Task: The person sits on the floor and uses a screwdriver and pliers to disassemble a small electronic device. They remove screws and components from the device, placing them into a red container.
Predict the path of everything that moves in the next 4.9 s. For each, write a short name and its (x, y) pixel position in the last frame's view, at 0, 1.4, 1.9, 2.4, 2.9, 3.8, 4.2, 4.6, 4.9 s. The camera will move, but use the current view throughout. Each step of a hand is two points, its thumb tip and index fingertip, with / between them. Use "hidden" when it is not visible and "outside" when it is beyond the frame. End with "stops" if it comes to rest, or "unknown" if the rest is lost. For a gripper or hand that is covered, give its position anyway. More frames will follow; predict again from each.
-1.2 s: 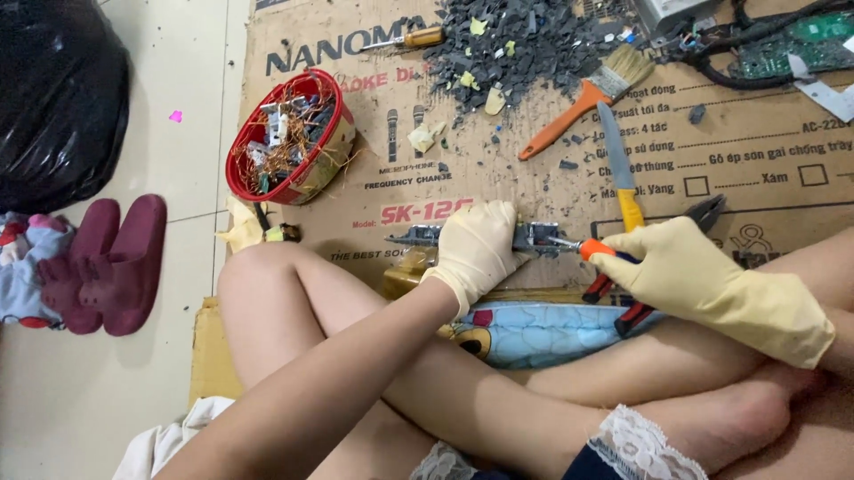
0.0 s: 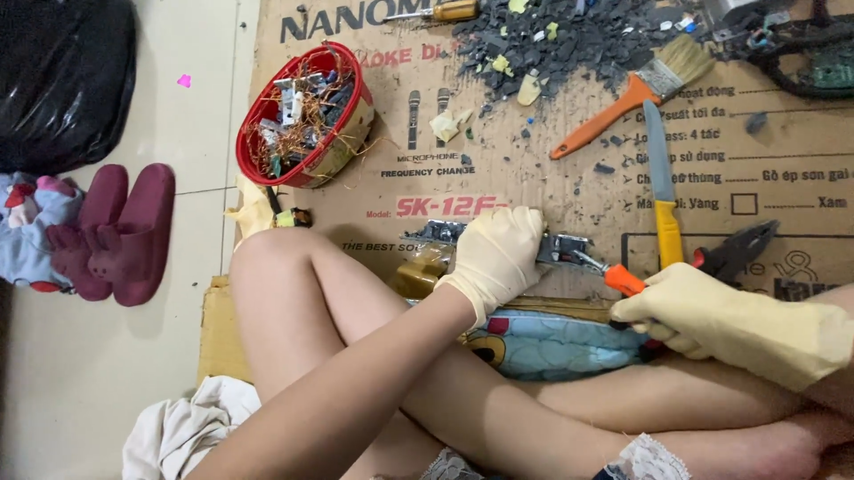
orange and blue screwdriver: (622, 279) (668, 257) (634, 250) (621, 237) (618, 251) (649, 234) (631, 241) (613, 245) (612, 258)
left hand: (548, 250)/(530, 228) (569, 294)/(562, 177) (529, 181)/(512, 209) (526, 191)/(522, 207) (525, 188)/(513, 210) (523, 182)/(510, 209) (523, 184)/(509, 210) (520, 187)/(513, 211) (518, 192)/(510, 216)
right hand: (619, 313)/(646, 328) (680, 291)/(699, 285) (659, 278)/(672, 274) (660, 248)/(670, 247) (643, 267)/(657, 268) (692, 255)/(693, 253) (670, 260)/(678, 253) (645, 261)/(651, 259) (633, 292)/(651, 286)

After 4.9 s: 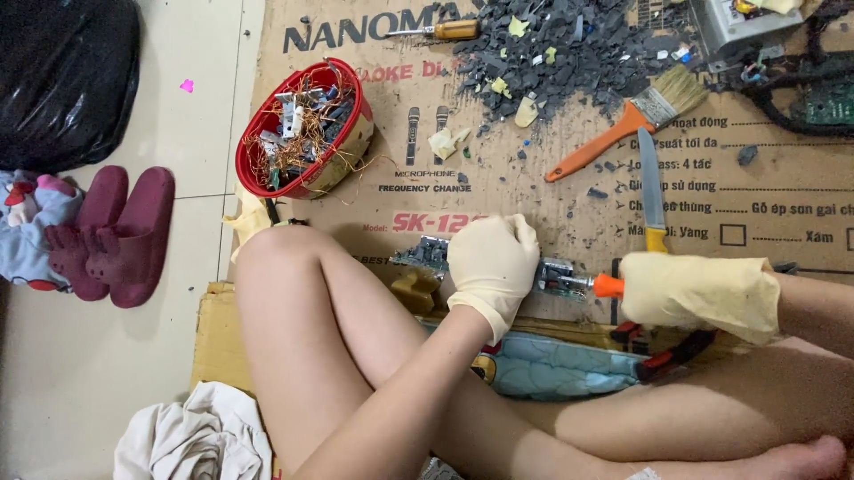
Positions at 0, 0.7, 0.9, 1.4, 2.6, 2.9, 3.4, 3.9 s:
orange and blue screwdriver: (608, 285) (611, 296) (608, 302) (599, 315) (613, 307) (606, 304) (594, 309) (591, 316)
left hand: (518, 222)/(509, 244) (517, 210)/(518, 230) (518, 209)/(519, 226) (520, 206)/(514, 222) (524, 210)/(509, 226) stops
right hand: (629, 321)/(646, 315) (608, 311)/(628, 328) (612, 322)/(626, 335) (590, 349)/(613, 358) (612, 312)/(635, 351) (605, 312)/(631, 343) (593, 306)/(610, 352) (596, 303)/(608, 353)

